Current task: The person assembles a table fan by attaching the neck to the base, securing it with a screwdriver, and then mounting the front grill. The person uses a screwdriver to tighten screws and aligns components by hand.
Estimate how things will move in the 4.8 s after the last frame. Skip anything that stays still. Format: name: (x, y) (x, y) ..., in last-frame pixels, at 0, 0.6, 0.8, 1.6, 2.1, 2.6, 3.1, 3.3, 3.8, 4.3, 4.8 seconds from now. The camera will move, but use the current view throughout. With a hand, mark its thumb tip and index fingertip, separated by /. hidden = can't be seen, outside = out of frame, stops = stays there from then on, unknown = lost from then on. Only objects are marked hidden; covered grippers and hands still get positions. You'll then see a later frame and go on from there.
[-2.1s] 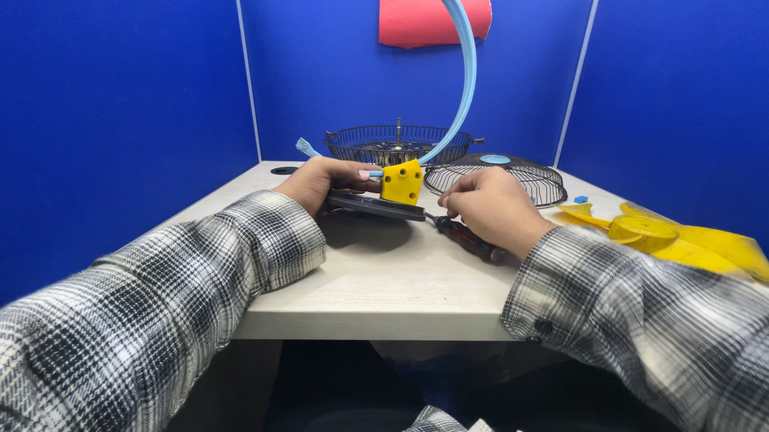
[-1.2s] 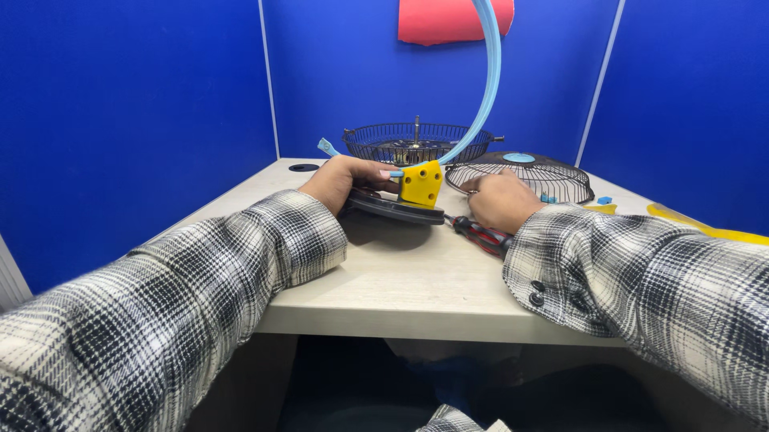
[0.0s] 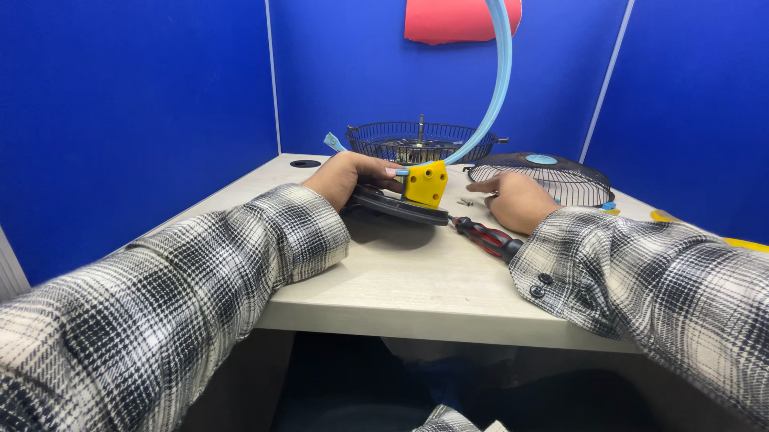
fan stand with black base, yellow bracket and curved blue neck: (423, 186) (423, 180) (425, 181) (424, 181) (427, 184) (429, 187) (439, 186) (437, 186) (436, 189) (445, 192) (459, 192)
red and black screwdriver: (477, 233) (477, 233) (477, 233) (477, 233) (477, 233) (477, 233) (477, 233) (487, 225) (513, 214) (522, 202) (542, 219)
small metal screw: (465, 202) (463, 207) (465, 176) (442, 195) (443, 198) (445, 199) (459, 199) (482, 200) stops
left hand: (392, 169)/(406, 175) (393, 164)/(400, 183) (396, 165)/(403, 179) (391, 166)/(399, 182) (396, 170)/(405, 179) (399, 179)/(412, 182) (418, 198)/(416, 189) (416, 199)/(403, 165) (355, 114)/(398, 170) (414, 166)/(402, 190) (455, 194)/(436, 182)
right hand: (494, 203)/(469, 188) (472, 205)/(462, 201) (474, 177)/(479, 168) (447, 194)/(459, 169) (444, 200)/(444, 189) (444, 202)/(442, 190) (460, 204)/(469, 194) (477, 230)/(479, 223) (522, 212)/(512, 217) (522, 212)/(523, 208) (558, 222)/(559, 220)

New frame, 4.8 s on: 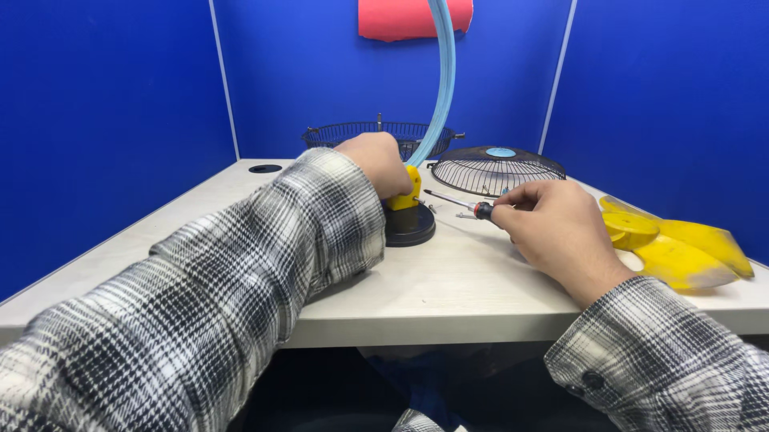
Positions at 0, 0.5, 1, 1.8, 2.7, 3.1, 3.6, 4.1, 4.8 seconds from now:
left hand: (405, 191)/(386, 180) (405, 201)/(384, 181) (414, 201)/(391, 183) (419, 202)/(391, 184) (417, 202)/(389, 186) (416, 200)/(389, 186) (415, 199)/(388, 183) (414, 200)/(388, 185) (418, 204)/(387, 186)
right hand: (502, 214)/(503, 211) (490, 246)/(502, 235) (491, 242)/(506, 233) (499, 232)/(504, 234) (494, 239)/(502, 235) (499, 240)/(504, 233) (497, 238)/(502, 228) (494, 239)/(501, 230) (474, 239)/(500, 213)

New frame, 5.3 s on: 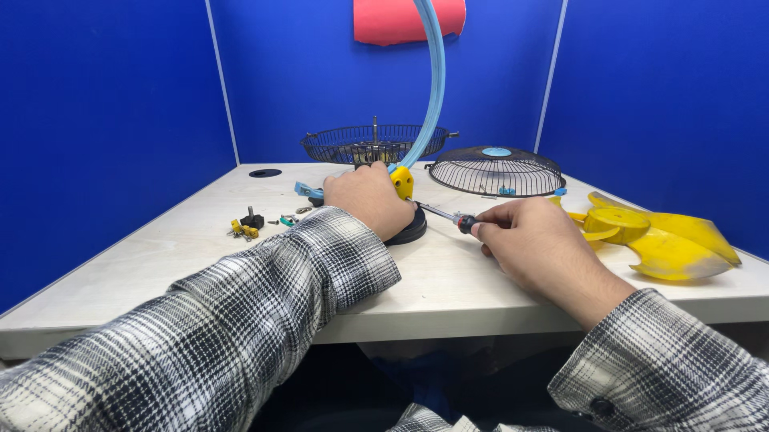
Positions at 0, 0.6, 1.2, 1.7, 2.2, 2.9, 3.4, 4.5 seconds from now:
right hand: (478, 232)/(481, 231) (461, 254)/(490, 217) (470, 245)/(493, 215) (473, 239)/(487, 225) (472, 248)/(485, 226) (473, 240)/(488, 236) (475, 246)/(486, 242) (456, 234)/(479, 244)

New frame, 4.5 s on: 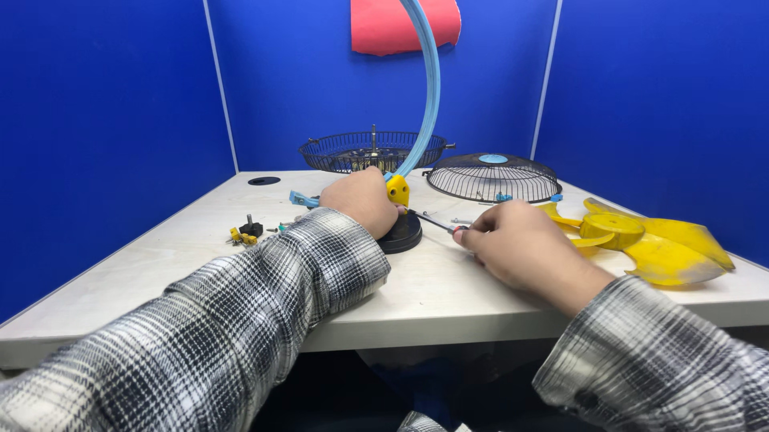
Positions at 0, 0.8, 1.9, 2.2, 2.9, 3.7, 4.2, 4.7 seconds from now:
fan stand with black base, yellow bracket and curved blue neck: (398, 192) (413, 200) (419, 200) (422, 189) (434, 181) stops
red and black screwdriver: (460, 234) (443, 211) (451, 231) (454, 238) stops
small metal screw: (405, 210) (429, 209) (429, 209) (429, 209) (447, 194) (445, 191) (444, 190) (451, 189)
left hand: (405, 213)/(375, 198) (420, 218)/(409, 183) (411, 206)/(414, 194) (420, 185)/(412, 182) (432, 177)/(416, 182) (441, 189)/(418, 185) (433, 182)/(414, 180) (436, 184)/(416, 182)
right hand: (453, 237)/(477, 247) (454, 217)/(454, 206) (421, 210)/(426, 201) (444, 204)/(434, 195) (454, 192)/(447, 186) (454, 189)/(465, 202) (448, 193)/(456, 202) (460, 193)/(465, 196)

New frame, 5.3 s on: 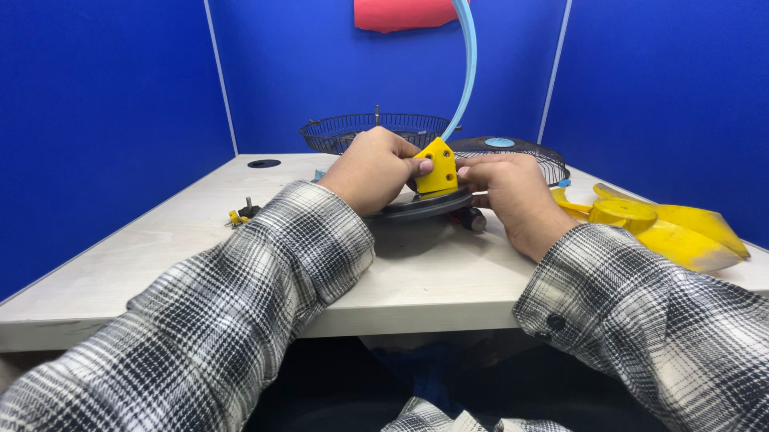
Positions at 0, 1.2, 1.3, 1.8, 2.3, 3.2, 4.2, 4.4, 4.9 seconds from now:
fan stand with black base, yellow bracket and curved blue neck: (435, 169) (438, 164) (438, 164) (435, 161) (429, 171) (424, 164) (419, 158) (420, 156) (443, 203)
left hand: (430, 163)/(420, 160) (430, 183)/(425, 177) (423, 183)/(423, 174) (408, 181)/(418, 167) (399, 175)/(418, 156) (398, 172)/(396, 158) (400, 171)/(405, 162) (398, 167)/(398, 160) (426, 230)/(413, 193)
right hand: (469, 173)/(458, 169) (458, 162)/(449, 192) (459, 162)/(449, 190) (460, 169)/(442, 187) (451, 186)/(434, 192) (439, 191)/(425, 192) (446, 176)/(424, 188) (445, 178)/(427, 194) (440, 170)/(443, 202)

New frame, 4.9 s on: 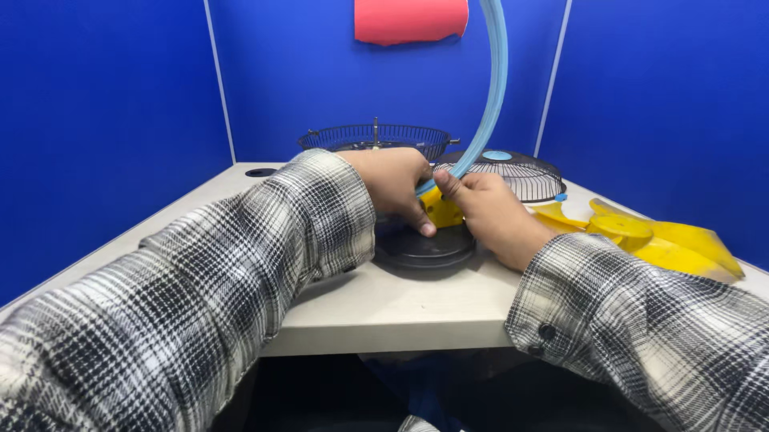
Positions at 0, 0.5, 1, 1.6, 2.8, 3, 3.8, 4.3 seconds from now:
fan stand with black base, yellow bracket and curved blue neck: (441, 206) (433, 199) (455, 165) (455, 173) (429, 171) (430, 171) (427, 175) (418, 181)
left hand: (423, 232)/(411, 196) (387, 166)/(358, 129) (387, 119)/(396, 154) (456, 168)/(409, 181) (444, 200)/(400, 181) (443, 198)/(400, 187) (441, 203)/(410, 179) (437, 206)/(406, 192)
right hand: (437, 173)/(440, 206) (441, 172)/(435, 189) (471, 149)/(452, 167) (461, 155)/(454, 168) (455, 162)/(447, 173) (456, 166)/(449, 175) (450, 165)/(449, 175) (446, 177)/(439, 176)

